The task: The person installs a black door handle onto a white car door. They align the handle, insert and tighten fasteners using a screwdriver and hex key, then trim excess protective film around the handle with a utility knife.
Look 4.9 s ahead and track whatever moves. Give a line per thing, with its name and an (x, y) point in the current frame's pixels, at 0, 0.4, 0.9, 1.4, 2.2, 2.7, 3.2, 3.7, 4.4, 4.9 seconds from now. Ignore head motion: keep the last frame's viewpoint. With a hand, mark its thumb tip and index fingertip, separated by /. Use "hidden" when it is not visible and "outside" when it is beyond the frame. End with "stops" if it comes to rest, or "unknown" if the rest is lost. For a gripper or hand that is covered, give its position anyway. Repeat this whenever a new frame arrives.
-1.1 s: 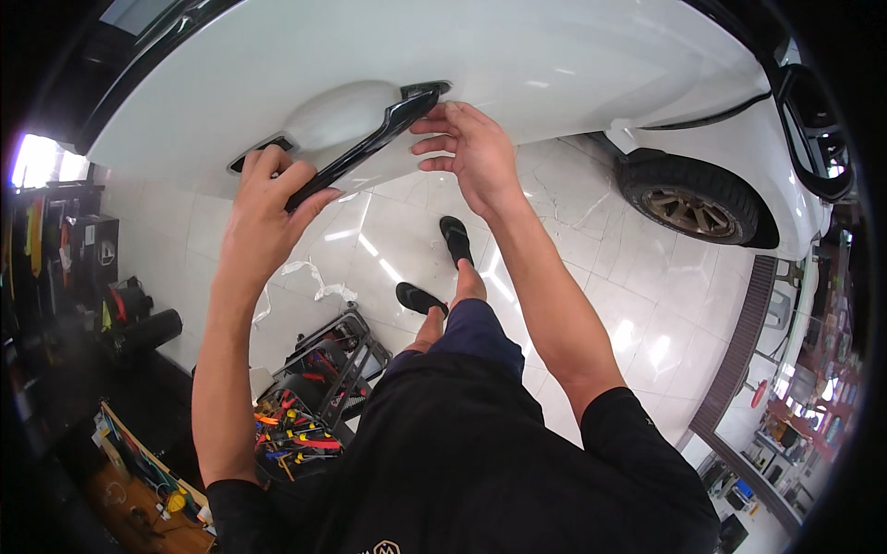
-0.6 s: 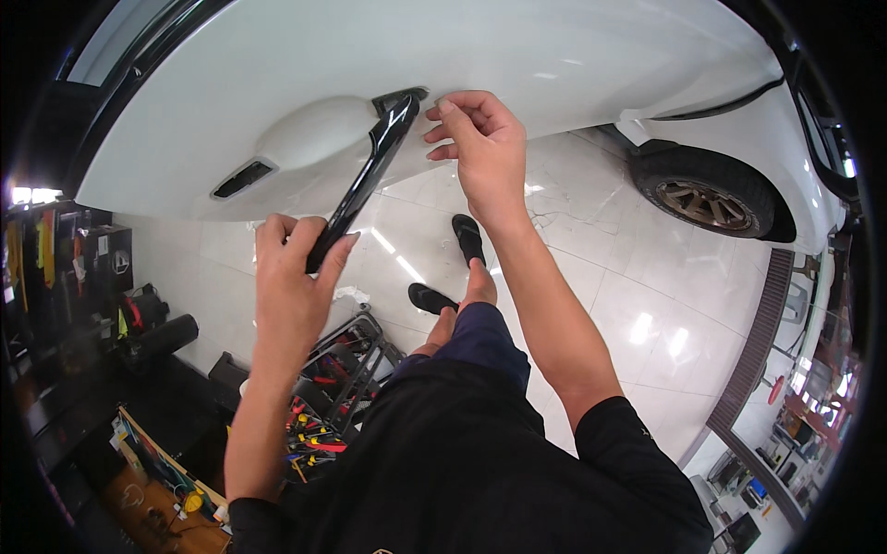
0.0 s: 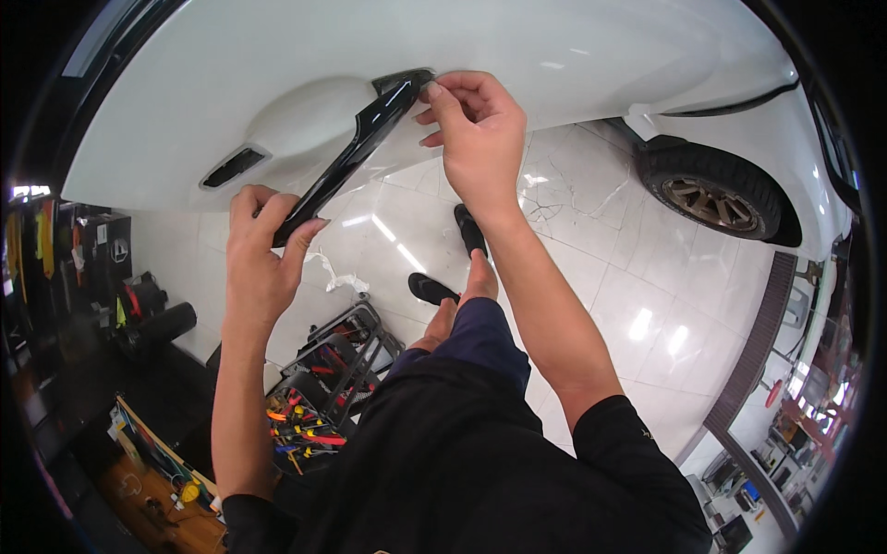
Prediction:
glossy black car door handle: (346, 162) (341, 160) (337, 160) (271, 200) (273, 189) (274, 192) (271, 188) (270, 187) (273, 190) (265, 194)
left hand: (315, 222)/(293, 205) (313, 215)/(292, 196) (298, 202)/(279, 170) (416, 109)/(425, 71) (391, 117)/(418, 81) (392, 123)/(418, 81) (388, 125)/(416, 81) (392, 125)/(417, 80) (386, 148)/(414, 84) (369, 149)/(401, 81)
right hand: (434, 85)/(430, 83) (435, 83)/(435, 72) (427, 84)/(432, 74) (432, 99)/(433, 85) (433, 77)/(430, 72) (433, 86)/(437, 78) (432, 87)/(431, 82) (432, 96)/(431, 86) (431, 102)/(434, 94) (437, 96)/(435, 83)

